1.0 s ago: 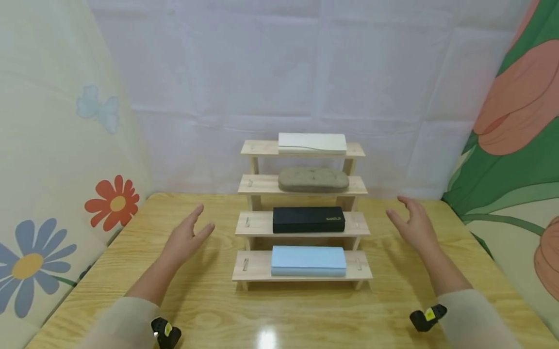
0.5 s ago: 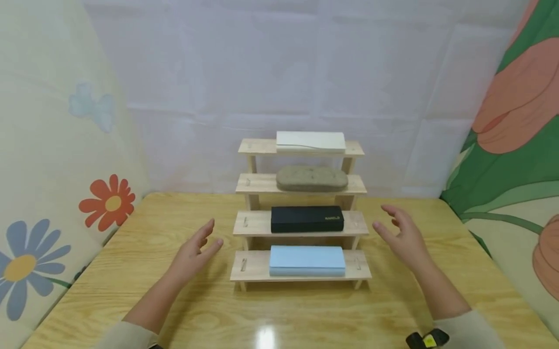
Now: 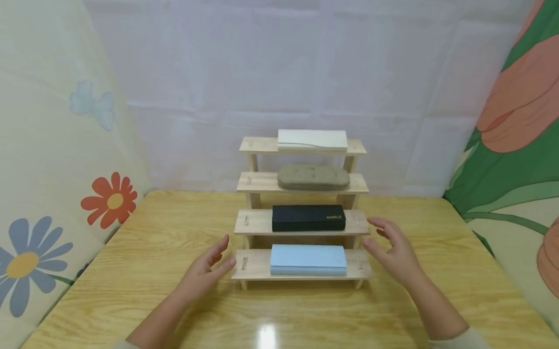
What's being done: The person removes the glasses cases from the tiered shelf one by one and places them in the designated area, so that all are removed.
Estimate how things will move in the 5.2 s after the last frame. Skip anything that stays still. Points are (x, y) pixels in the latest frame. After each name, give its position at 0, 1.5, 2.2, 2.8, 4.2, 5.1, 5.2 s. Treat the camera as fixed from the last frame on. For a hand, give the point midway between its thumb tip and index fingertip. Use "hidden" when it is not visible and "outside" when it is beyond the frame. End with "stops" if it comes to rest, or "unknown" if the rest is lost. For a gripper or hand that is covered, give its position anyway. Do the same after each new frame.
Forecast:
light blue glasses case: (308, 260) (308, 260) (308, 259) (308, 260) (352, 241) (394, 225) (399, 223)
left hand: (215, 245) (223, 265) stops
right hand: (345, 228) (305, 257) (294, 260) (294, 260) (340, 245) (380, 230) (385, 229)

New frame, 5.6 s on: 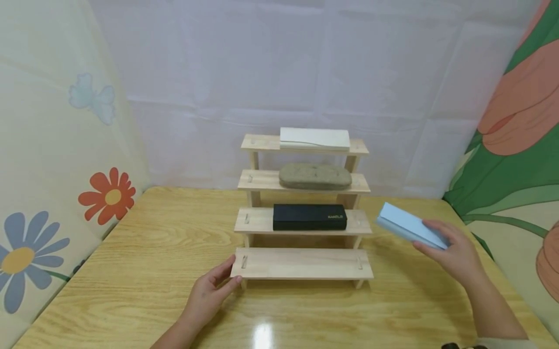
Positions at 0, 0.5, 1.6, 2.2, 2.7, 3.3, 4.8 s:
light blue glasses case: (413, 227) (417, 236) (416, 240) (417, 241) (420, 242) (418, 234) (417, 225)
right hand: (398, 231) (401, 238) (399, 242) (402, 244) (414, 248) (416, 238) (419, 224)

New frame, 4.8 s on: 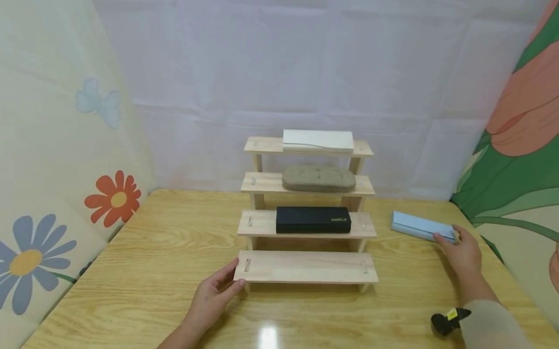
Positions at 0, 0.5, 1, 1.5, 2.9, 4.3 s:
right hand: (425, 227) (416, 221) (401, 213) (384, 212) (328, 218) (299, 218)

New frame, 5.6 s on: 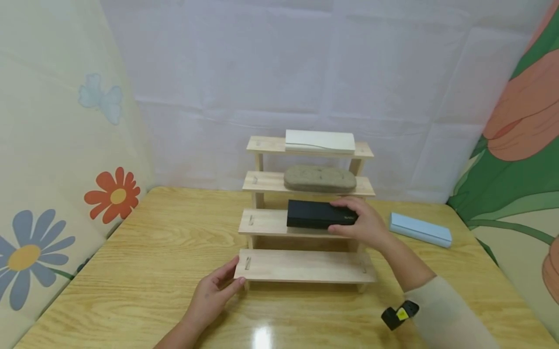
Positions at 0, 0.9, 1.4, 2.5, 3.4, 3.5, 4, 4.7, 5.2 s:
black glasses case: (324, 215) (355, 214) (374, 216) (419, 223) (423, 238) (423, 239) (421, 244) stops
right hand: (311, 215) (342, 215) (360, 218) (405, 225) (408, 241) (408, 243) (405, 246) (402, 250) (401, 251)

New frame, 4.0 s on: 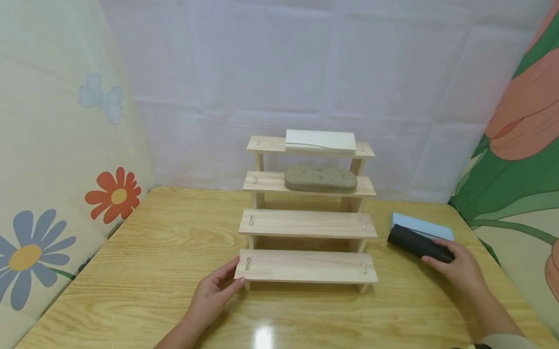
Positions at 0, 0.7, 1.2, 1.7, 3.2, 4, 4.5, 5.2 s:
right hand: (406, 246) (403, 250) (402, 251) (412, 255) (430, 242) (428, 235) (408, 221) (382, 202)

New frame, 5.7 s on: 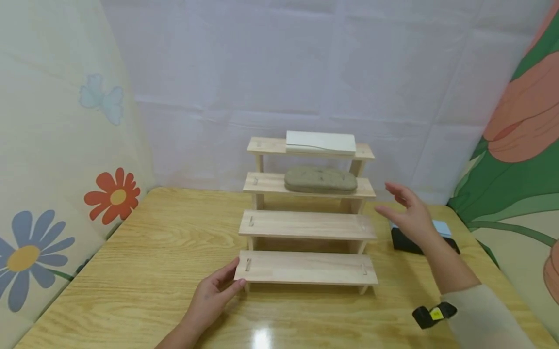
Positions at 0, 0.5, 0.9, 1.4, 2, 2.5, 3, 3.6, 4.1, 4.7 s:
gray-brown oval glasses case: (321, 180) (321, 180) (321, 180) (320, 180) (320, 180) (321, 180) (324, 181) (338, 184) (352, 185) (375, 190)
right hand: (361, 194) (340, 187) (326, 182) (314, 179) (306, 180) (307, 180) (311, 183) (326, 185) (340, 186) (363, 191)

